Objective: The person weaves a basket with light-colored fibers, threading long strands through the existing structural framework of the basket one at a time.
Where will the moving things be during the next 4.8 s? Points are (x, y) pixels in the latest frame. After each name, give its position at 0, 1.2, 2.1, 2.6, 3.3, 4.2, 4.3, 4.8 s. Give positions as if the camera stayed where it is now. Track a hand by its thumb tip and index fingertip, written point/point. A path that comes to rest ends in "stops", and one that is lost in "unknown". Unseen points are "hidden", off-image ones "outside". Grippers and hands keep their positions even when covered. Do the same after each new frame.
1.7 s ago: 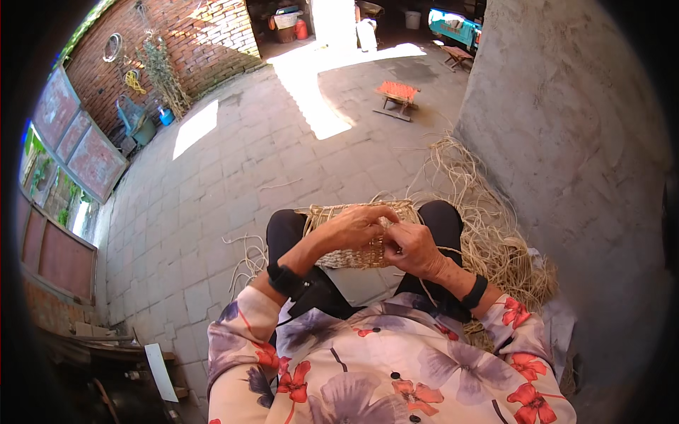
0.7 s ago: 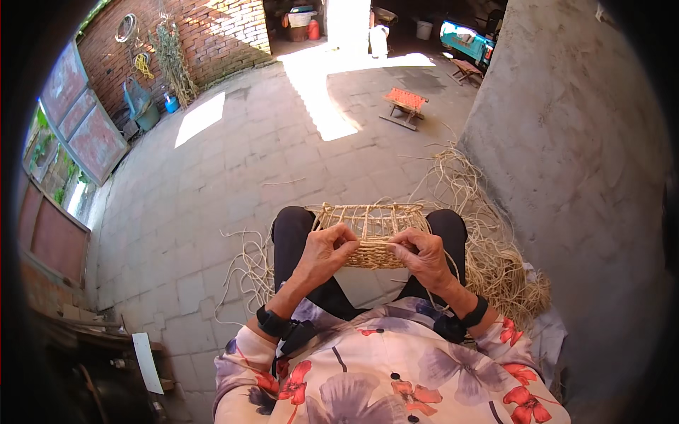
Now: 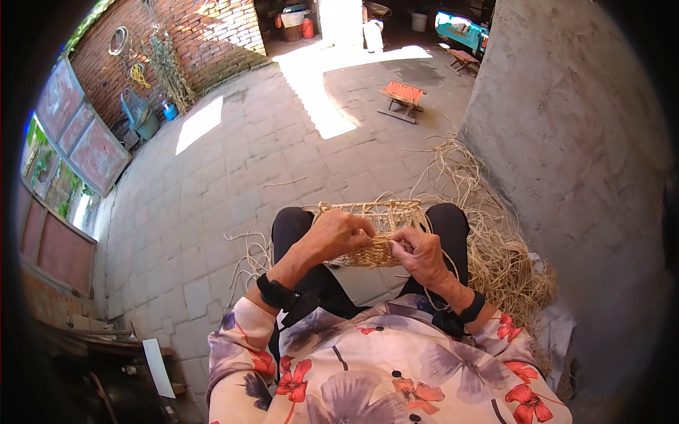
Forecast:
partly woven basket: (371, 233) (366, 235) (363, 233) (357, 234) (359, 236) (372, 232) stops
long fiber weaving strand: (450, 265) (446, 255) (457, 249) (442, 238) (446, 239) (255, 268) (254, 268) (292, 258)
left hand: (367, 238)/(368, 236) (364, 236)/(379, 228) (367, 229)/(389, 216) (372, 225)/(394, 211) (358, 227)/(371, 216) (188, 268)/(191, 267) (193, 268)/(195, 267) (288, 213)/(286, 210)
right hand: (394, 245)/(396, 244) (378, 247)/(381, 245) (393, 243)/(396, 237) (373, 238)/(376, 235) (373, 238)/(376, 233) (440, 225)/(438, 222) (432, 228)/(428, 224) (348, 200)/(354, 194)

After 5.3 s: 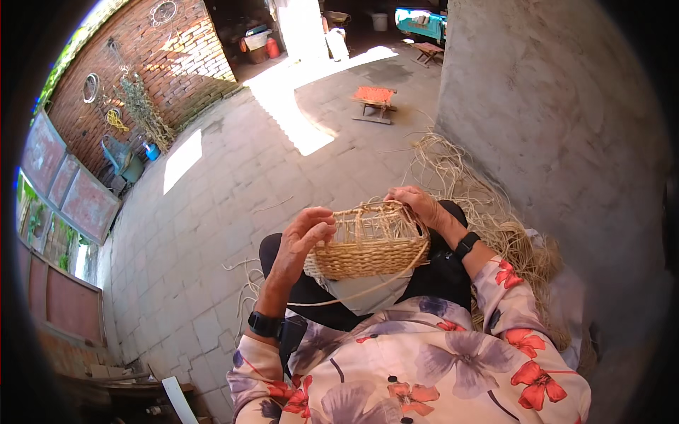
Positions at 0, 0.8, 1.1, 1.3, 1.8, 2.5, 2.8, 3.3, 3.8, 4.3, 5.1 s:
partly woven basket: (367, 242) (362, 236) (368, 238) (393, 234) (379, 231) (376, 234) (376, 234) (368, 234) (364, 235) (362, 233) (368, 235)
long fiber weaving strand: (366, 290) (392, 234) (430, 247) (434, 202) (446, 238) (458, 257) (420, 232) (456, 254) (401, 232) (410, 235) (433, 272)
left hand: (322, 224)/(327, 220) (321, 254)/(326, 270) (324, 239)/(321, 252) (373, 218)/(369, 212) (373, 260)/(368, 260) (401, 273)/(395, 273) (382, 238)/(387, 226) (400, 235)/(407, 227) (399, 233)/(406, 223) (404, 237)/(407, 220) (389, 236)/(391, 213)
right hand: (385, 195)/(377, 206) (431, 236)/(423, 247) (466, 213)/(461, 221) (457, 221)/(450, 230) (474, 229)/(473, 229) (406, 273)/(402, 274) (427, 235)/(422, 238) (405, 237)/(407, 232) (405, 240)/(402, 232) (416, 239)/(417, 236) (405, 238)/(406, 234)

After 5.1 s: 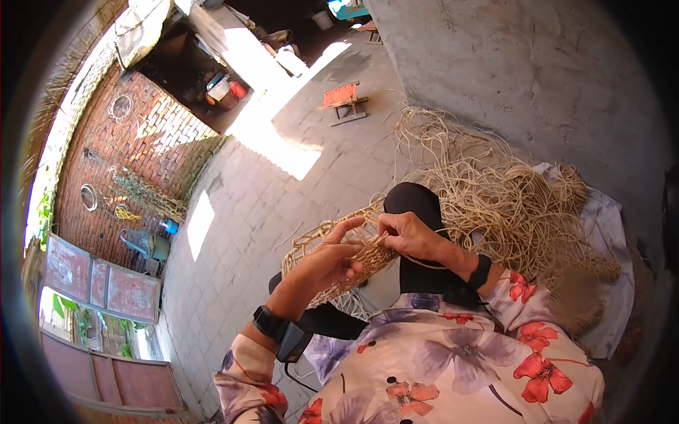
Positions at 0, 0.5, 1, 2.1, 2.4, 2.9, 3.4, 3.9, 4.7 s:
partly woven basket: (342, 252) (341, 255) (337, 262) (339, 260) (337, 262) (338, 261) (337, 260) (324, 261) (337, 259)
long fiber weaving strand: (424, 263) (438, 237) (419, 276) (427, 280) (426, 244) (424, 244) (427, 274) (398, 247) (410, 233)
left hand: (359, 248)/(360, 222) (354, 251)/(361, 232) (344, 252)/(356, 234) (354, 252)/(365, 235) (359, 256)/(371, 235) (348, 252)/(358, 230) (333, 247)/(333, 228) (324, 266)/(328, 261) (333, 263)/(348, 242)
right hand: (384, 240)/(384, 236) (373, 255)/(376, 247) (356, 256)/(361, 250) (369, 258)/(366, 255) (370, 260)/(366, 258) (368, 255)/(366, 252) (364, 252)/(362, 249) (333, 262)/(332, 257) (348, 259)/(350, 257)

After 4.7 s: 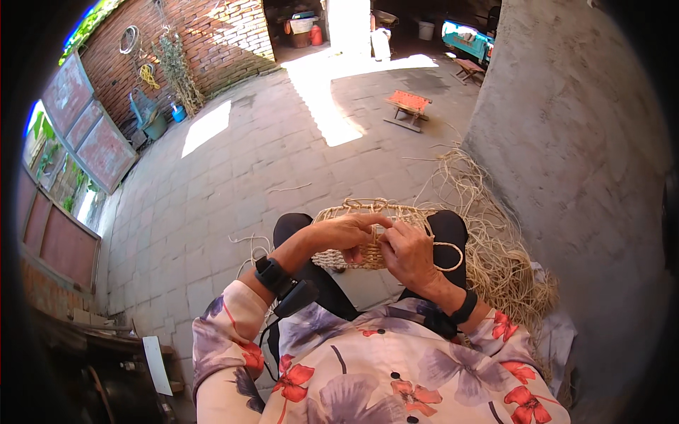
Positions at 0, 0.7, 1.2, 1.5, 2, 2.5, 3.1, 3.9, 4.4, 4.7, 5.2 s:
long fiber weaving strand: (454, 250) (451, 247) (453, 246) (298, 251) (276, 261) (284, 265) (347, 233) (384, 259) (383, 261) (381, 220) (402, 295)
left hand: (371, 236)/(391, 226) (368, 225)/(390, 218) (361, 242)/(365, 237) (265, 228)/(274, 244) (227, 251)/(232, 259) (247, 255)/(254, 261) (343, 199)/(345, 205) (365, 238)/(372, 231) (378, 228)/(386, 208) (402, 224)/(415, 205) (381, 243)/(384, 237)
right hand: (385, 241)/(389, 240) (370, 244)/(371, 239) (370, 240)/(376, 234) (424, 199)/(423, 198) (388, 268)/(387, 226) (387, 271)/(385, 234) (401, 264)/(400, 225) (402, 242)/(392, 228) (398, 239)/(395, 221) (389, 238)/(385, 222) (410, 242)/(412, 244)

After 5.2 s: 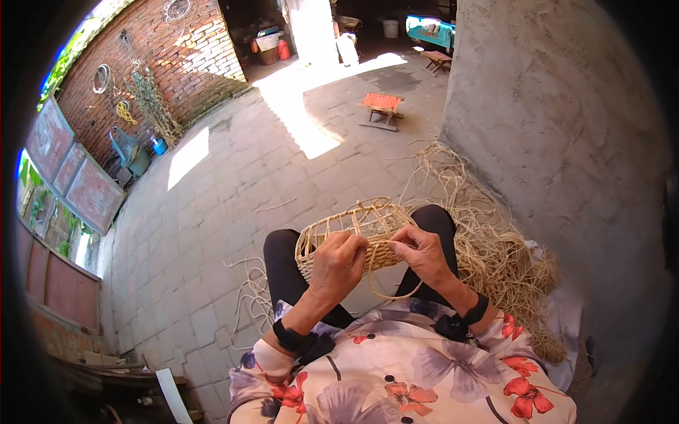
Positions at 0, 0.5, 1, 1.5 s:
long fiber weaving strand: (390, 297) (388, 298) (386, 295) (366, 283)
left hand: (362, 249)/(363, 243) (365, 252)/(365, 248) (341, 239)/(347, 222) (350, 234)/(357, 222)
right hand: (390, 244)/(393, 246) (393, 246)/(395, 245) (385, 243)/(386, 240) (370, 244)/(373, 240)

